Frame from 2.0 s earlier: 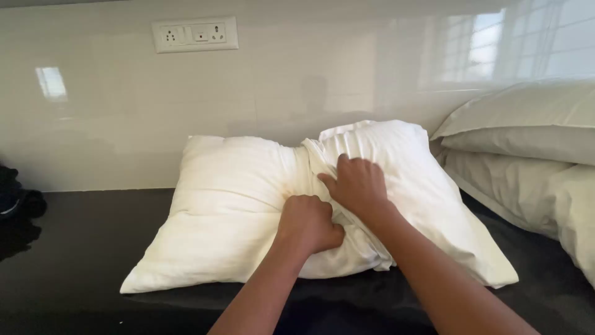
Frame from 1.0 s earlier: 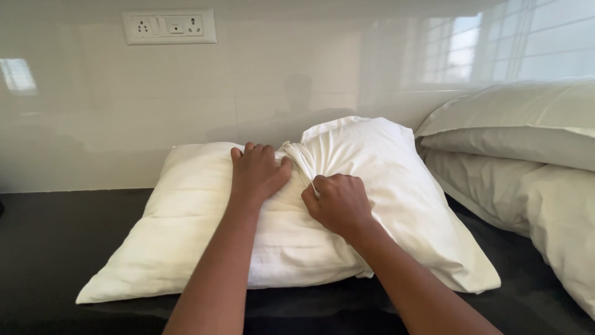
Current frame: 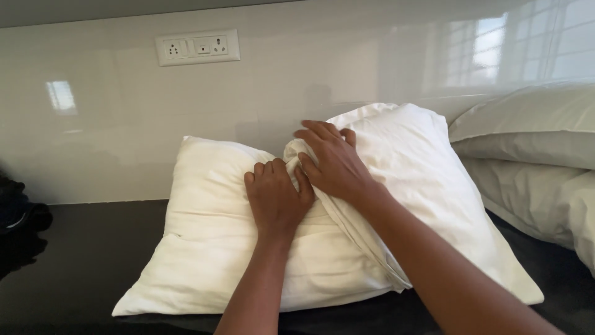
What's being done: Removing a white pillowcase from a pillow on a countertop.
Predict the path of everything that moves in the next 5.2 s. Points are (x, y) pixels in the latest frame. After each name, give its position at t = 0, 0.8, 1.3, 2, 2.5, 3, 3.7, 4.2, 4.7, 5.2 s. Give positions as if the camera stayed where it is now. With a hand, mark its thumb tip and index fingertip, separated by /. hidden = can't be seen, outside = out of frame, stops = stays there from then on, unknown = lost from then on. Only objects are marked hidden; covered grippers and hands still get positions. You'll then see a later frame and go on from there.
white pillowcase: (426, 191) (433, 185) (440, 182) (442, 176) (446, 183) (443, 204) (446, 217) (447, 218) (446, 223) (447, 225)
left hand: (298, 170)/(288, 178) (288, 165)/(287, 179) (290, 161)/(288, 174) (291, 160)/(288, 177) (290, 159)/(287, 176) (291, 159)/(288, 176) (294, 169)/(290, 172) (299, 172)/(303, 163) (307, 180)/(306, 177) (311, 182)/(305, 170)
right hand: (302, 156)/(298, 135) (325, 145)/(323, 151) (332, 142)/(326, 128) (336, 135)/(338, 127) (342, 139)/(336, 134) (341, 160)/(341, 145) (344, 185)/(348, 162) (344, 185)/(348, 162) (344, 189)/(348, 168) (344, 188)/(348, 169)

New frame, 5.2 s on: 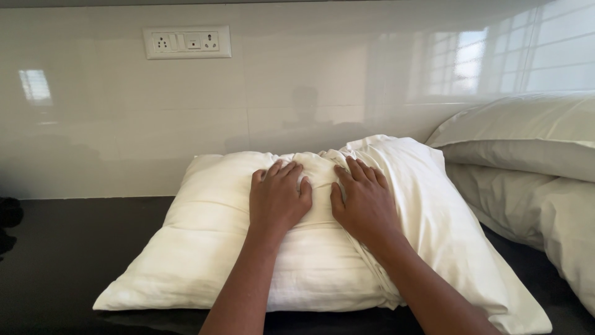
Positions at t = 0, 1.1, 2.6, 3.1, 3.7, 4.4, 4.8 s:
cream stained pillow: (232, 233) (235, 232) (232, 225) (231, 225) (234, 214) (236, 204) (236, 205)
white pillowcase: (430, 221) (431, 223) (440, 233) (442, 234) (438, 228) (432, 219) (434, 219)
left hand: (305, 179)/(298, 167) (297, 175)/(293, 185) (337, 212)/(314, 180) (343, 291)/(344, 198) (331, 226)/(337, 194) (317, 202)/(320, 182) (318, 202)/(323, 183)
right hand: (336, 185)/(340, 167) (337, 186)/(341, 168) (349, 198)/(350, 186) (355, 200)/(349, 179) (356, 189)/(347, 179) (340, 240)/(332, 174) (366, 231)/(341, 180)

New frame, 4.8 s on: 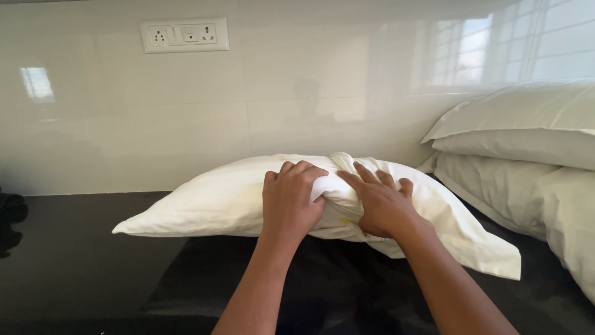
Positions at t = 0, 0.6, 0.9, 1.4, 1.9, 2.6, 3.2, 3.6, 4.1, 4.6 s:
white pillowcase: (437, 210) (441, 208) (438, 211) (435, 210) (420, 208) (409, 206) (411, 205) (419, 203) (425, 205) (434, 208)
left hand: (319, 195)/(324, 176) (314, 193)/(317, 183) (329, 215)/(334, 184) (342, 213)/(350, 194) (322, 197)/(333, 180) (310, 198)/(321, 185) (311, 202)/(322, 190) (313, 200)/(321, 192) (313, 200)/(320, 197) (317, 201)/(321, 199)
right hand: (369, 224)/(342, 173) (376, 213)/(342, 178) (372, 212)/(346, 180) (372, 213)/(348, 180) (354, 214)/(337, 176) (321, 229)/(330, 169) (355, 222)/(337, 173) (361, 220)/(343, 173) (374, 208)/(350, 173) (386, 212)/(361, 176)

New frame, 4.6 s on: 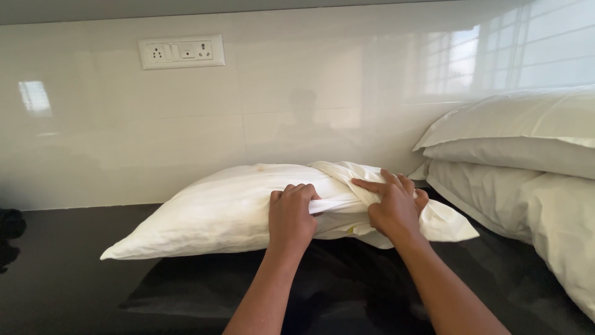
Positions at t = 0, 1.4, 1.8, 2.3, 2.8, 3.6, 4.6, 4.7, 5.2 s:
cream stained pillow: (229, 212) (231, 220) (231, 220) (236, 218) (228, 223) (225, 229) stops
white pillowcase: (426, 212) (401, 208) (388, 194) (390, 199) (392, 202) (392, 197) (381, 226) stops
left hand: (313, 208)/(316, 206) (308, 204)/(298, 223) (306, 224)/(298, 232) (307, 217)/(295, 225) (285, 166)/(284, 156) (282, 166)/(276, 178) stops
right hand: (380, 217)/(355, 182) (337, 185)/(347, 189) (299, 172)/(318, 147) (321, 174)/(330, 170) (320, 177)/(326, 174) (296, 146)/(307, 134) (328, 145)/(319, 148) (336, 144)/(324, 147) (330, 147)/(328, 148)

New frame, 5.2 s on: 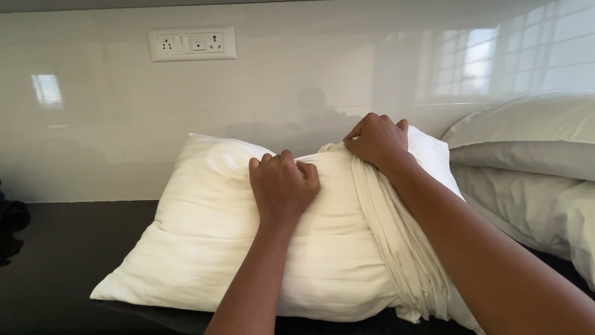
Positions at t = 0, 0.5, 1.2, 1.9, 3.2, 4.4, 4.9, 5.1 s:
cream stained pillow: (240, 233) (242, 234) (240, 233) (239, 231) (250, 222) (256, 210) stops
white pillowcase: (407, 233) (413, 234) (442, 213) (446, 226) (438, 216) (448, 227) (450, 225) (432, 220)
left hand: (299, 163)/(293, 174) (302, 164)/(296, 177) (300, 164)/(292, 177) (312, 177)/(302, 179) (357, 207)/(342, 183) (337, 220)/(350, 193) (337, 212)/(350, 194) (332, 212)/(349, 195)
right hand: (352, 146)/(349, 147) (371, 146)/(364, 148) (355, 174)/(362, 155) (355, 200)/(365, 173) (389, 274)/(356, 191) (388, 239)/(375, 182) (397, 233)/(393, 182) (406, 226)/(398, 182)

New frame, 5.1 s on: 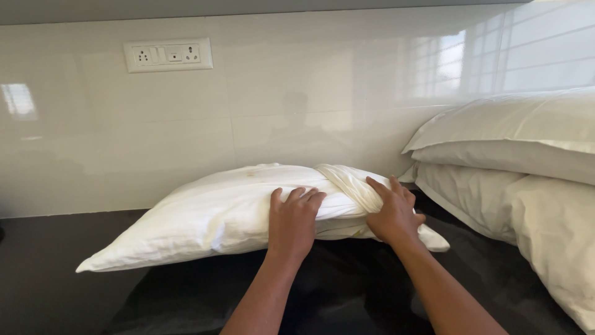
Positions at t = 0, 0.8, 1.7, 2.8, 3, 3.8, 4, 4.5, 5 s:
cream stained pillow: (231, 214) (229, 214) (229, 224) (219, 227) (221, 227) (213, 231) (212, 235) stops
white pillowcase: (400, 214) (376, 202) (374, 208) (369, 203) (371, 203) (373, 200) (373, 202) (373, 200) (374, 178)
left hand: (305, 211)/(321, 194) (352, 232)/(353, 199) (290, 200)/(290, 184) (296, 220)/(289, 229) (296, 221)/(288, 231) (279, 167)/(266, 165) (280, 165)/(268, 179) (277, 170)/(263, 176) (278, 167)/(265, 174)
right hand: (376, 220)/(368, 179) (363, 212)/(368, 181) (349, 200)/(355, 206) (296, 179)/(315, 165) (315, 177)/(319, 176) (310, 182)/(317, 184) (309, 180)/(317, 182) (301, 157)/(304, 145) (297, 147)/(300, 147)

